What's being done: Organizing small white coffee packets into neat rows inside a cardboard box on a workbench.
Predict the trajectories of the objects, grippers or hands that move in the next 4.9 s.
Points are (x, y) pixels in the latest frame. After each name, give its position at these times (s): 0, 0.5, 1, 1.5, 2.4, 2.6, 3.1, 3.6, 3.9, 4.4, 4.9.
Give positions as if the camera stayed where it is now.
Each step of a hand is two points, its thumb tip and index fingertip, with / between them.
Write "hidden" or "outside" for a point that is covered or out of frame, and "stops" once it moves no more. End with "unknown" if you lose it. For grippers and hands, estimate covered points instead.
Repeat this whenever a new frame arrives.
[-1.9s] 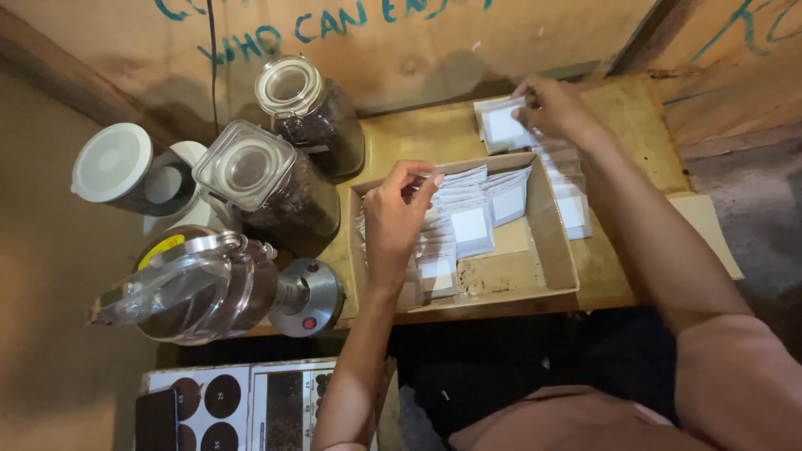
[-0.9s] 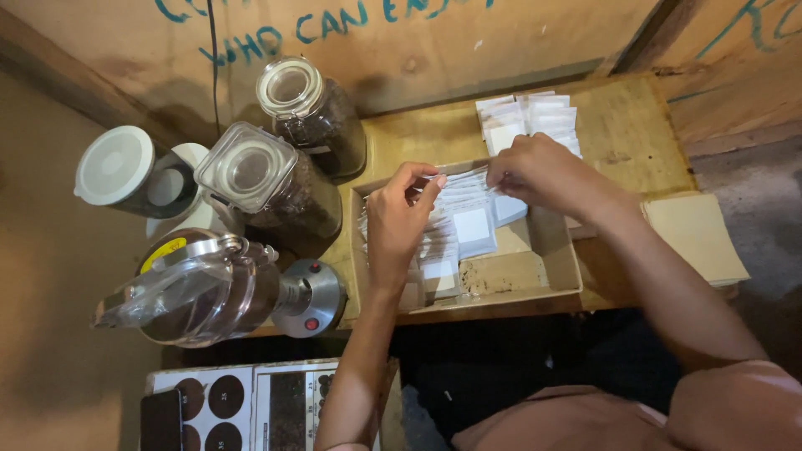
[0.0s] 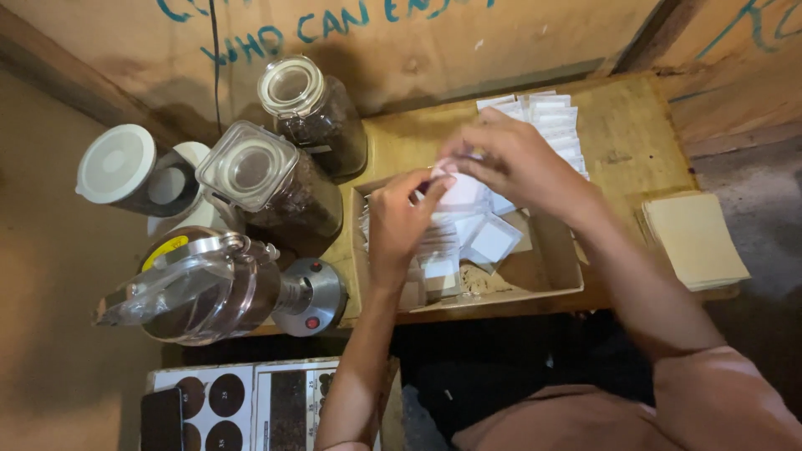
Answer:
small white coffee packet: (460, 187) (427, 168) (436, 174) (434, 175) (452, 186) (447, 180) (440, 178) (443, 177) (434, 171) (429, 158) (436, 164)
left hand: (455, 183)/(442, 177) (404, 156)/(409, 165) (405, 155)/(416, 167) (399, 154)/(413, 166) (429, 163)/(432, 170) (419, 159)/(426, 169) (406, 157)/(417, 169) (405, 159)/(417, 166) (395, 159)/(406, 161) (419, 157)/(389, 143) (441, 168)/(431, 163)
right hand: (451, 170)/(453, 164) (429, 174)/(438, 170) (446, 139)/(446, 166) (460, 131)/(433, 143) (440, 165)/(444, 166) (451, 146)/(452, 163) (456, 138)/(456, 160) (456, 137)/(457, 157) (458, 135)/(451, 154) (444, 162)/(450, 147) (450, 157)/(456, 149)

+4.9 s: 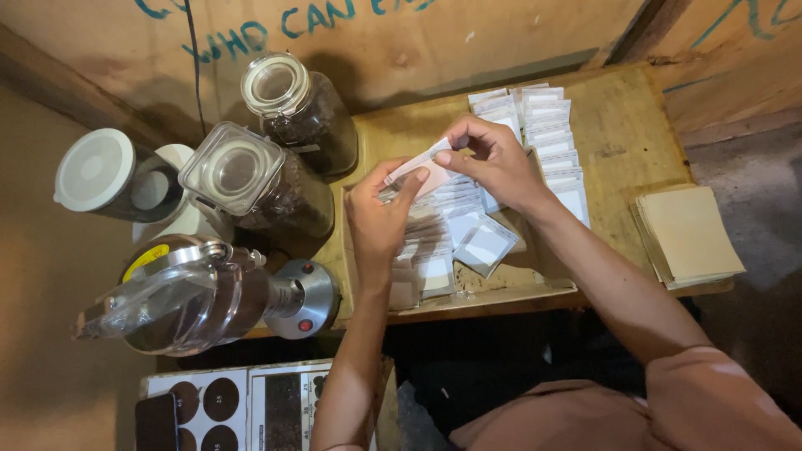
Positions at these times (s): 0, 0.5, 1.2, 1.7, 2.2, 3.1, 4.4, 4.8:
small white coffee packet: (421, 169) (426, 172) (422, 166) (429, 174) (432, 168) (434, 175) (440, 165) (438, 164)
left hand: (428, 171)/(418, 165) (437, 178)/(424, 165) (430, 176)/(415, 164) (436, 180)/(424, 175) (422, 169)/(406, 153) (423, 170)/(415, 156) (426, 169)/(417, 167) (412, 167)/(398, 145)
right hand: (437, 159)/(444, 150) (437, 157)/(441, 142) (435, 160)/(442, 147) (442, 148)/(443, 146) (430, 174)/(435, 151) (440, 155)/(438, 154) (441, 161)/(446, 156) (433, 176)/(437, 157)

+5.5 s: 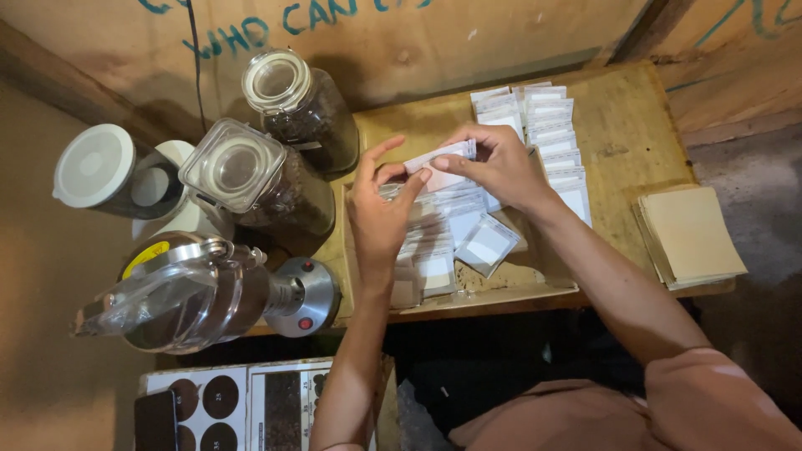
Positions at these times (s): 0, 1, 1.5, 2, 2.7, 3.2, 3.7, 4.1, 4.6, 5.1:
small white coffee packet: (440, 167) (431, 177) (443, 175) (432, 168) (429, 181) (426, 173) (433, 170) (432, 181) (436, 174) (431, 171)
left hand: (431, 177)/(400, 138) (422, 167)/(413, 163) (410, 158)/(396, 143) (412, 165)/(387, 142) (412, 163)/(410, 159) (437, 179)/(426, 172) (427, 174)/(420, 159) (419, 168)/(418, 165) (427, 178)/(409, 136) (423, 175)/(401, 136)
right hand: (436, 164)/(438, 152) (437, 166)/(437, 154) (436, 183)/(440, 166) (462, 130)/(452, 108) (435, 160)/(437, 151) (434, 164)/(437, 151) (436, 166)/(436, 147) (431, 168)/(435, 151) (439, 160)/(441, 152) (439, 157)/(439, 145)

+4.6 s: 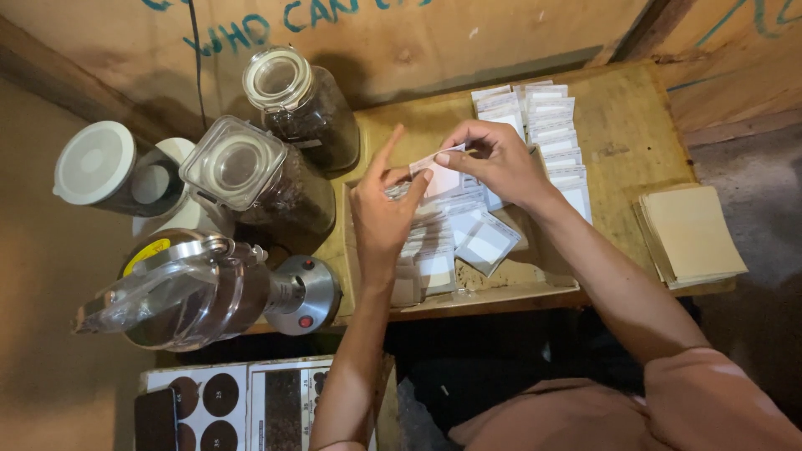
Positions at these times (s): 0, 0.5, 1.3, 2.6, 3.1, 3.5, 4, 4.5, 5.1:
small white coffee packet: (437, 173) (432, 170) (432, 157) (457, 108) (590, 52) (613, 92) (588, 98) (586, 94) (596, 99)
left hand: (428, 176)/(410, 134) (424, 173)/(402, 134) (436, 174)/(420, 158) (430, 178)/(422, 169) (430, 180)/(425, 169) (432, 181)/(427, 168) (431, 180)/(426, 168) stops
right hand: (440, 158)/(442, 151) (440, 156)/(440, 144) (433, 164)/(446, 154) (467, 127)/(480, 126) (602, 74)/(601, 74) (627, 98)/(635, 105) (622, 97)/(613, 93) (574, 119)/(571, 109) (533, 188)/(539, 157)

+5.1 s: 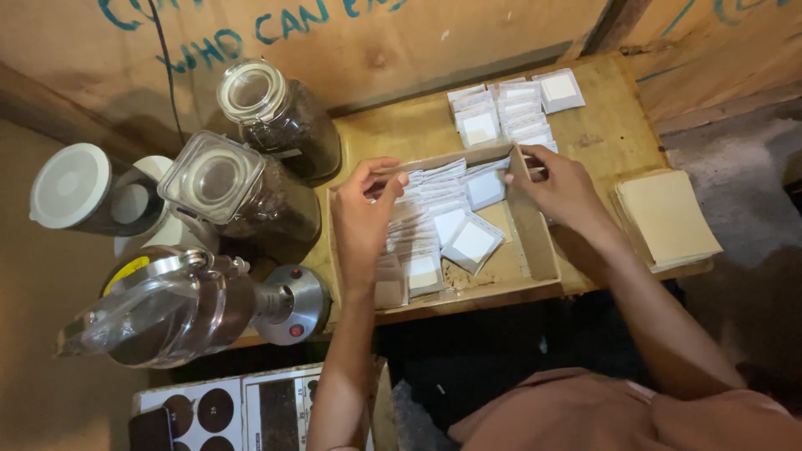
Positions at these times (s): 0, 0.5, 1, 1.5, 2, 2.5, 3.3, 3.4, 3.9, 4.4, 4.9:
small white coffee packet: (472, 243) (472, 243) (472, 243) (472, 243) (466, 245) (451, 225) (413, 179) (412, 177) (409, 201) (428, 189) (418, 186)
left hand: (404, 178)/(398, 163) (390, 172)/(383, 159) (410, 182)/(401, 167) (418, 181)/(410, 169) (422, 187)/(413, 171) (435, 199)/(427, 181) (383, 166)/(396, 179) (376, 164)/(390, 179) (389, 169)/(401, 181) (412, 170)/(409, 176) (386, 162)/(391, 174)
right hand: (508, 181)/(514, 151) (508, 183)/(506, 153) (491, 260)/(497, 270) (482, 372)/(489, 381) (474, 232)/(473, 218) (455, 221)/(452, 209) (428, 142)/(424, 161) (431, 135)/(418, 159) (414, 180)/(408, 172) (413, 170)/(417, 163) (431, 145)/(432, 168)

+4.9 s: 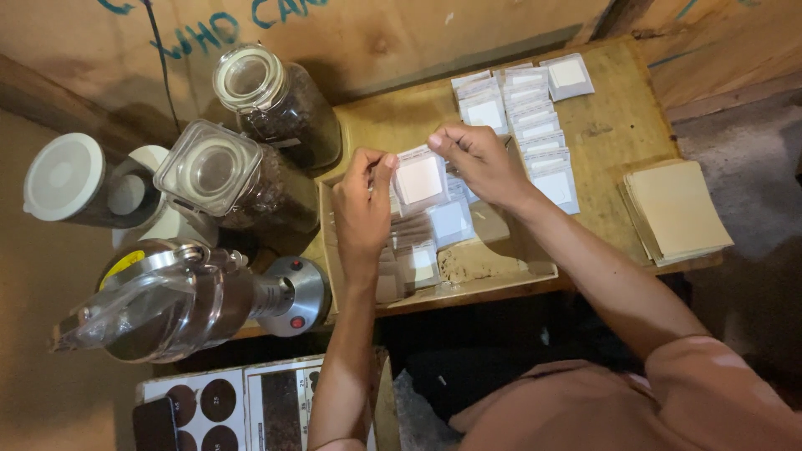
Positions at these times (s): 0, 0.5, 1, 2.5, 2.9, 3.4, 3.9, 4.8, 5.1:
small white coffee packet: (420, 179) (419, 181) (410, 179) (413, 169) (408, 165) (403, 164) (413, 166) stops
left hand: (387, 154)/(392, 166) (386, 156)/(391, 169) (371, 156)/(385, 168) (411, 169)/(405, 160) (406, 163)/(402, 160) (400, 165)/(375, 132) (408, 164)/(402, 157) stops
right hand: (434, 136)/(435, 160) (433, 139)/(434, 158) (435, 127)/(415, 137) (421, 152)/(431, 147) (415, 174)/(425, 154) (430, 149)/(423, 152) (422, 159)/(426, 147) (419, 164)/(423, 143) (419, 168)/(422, 145)

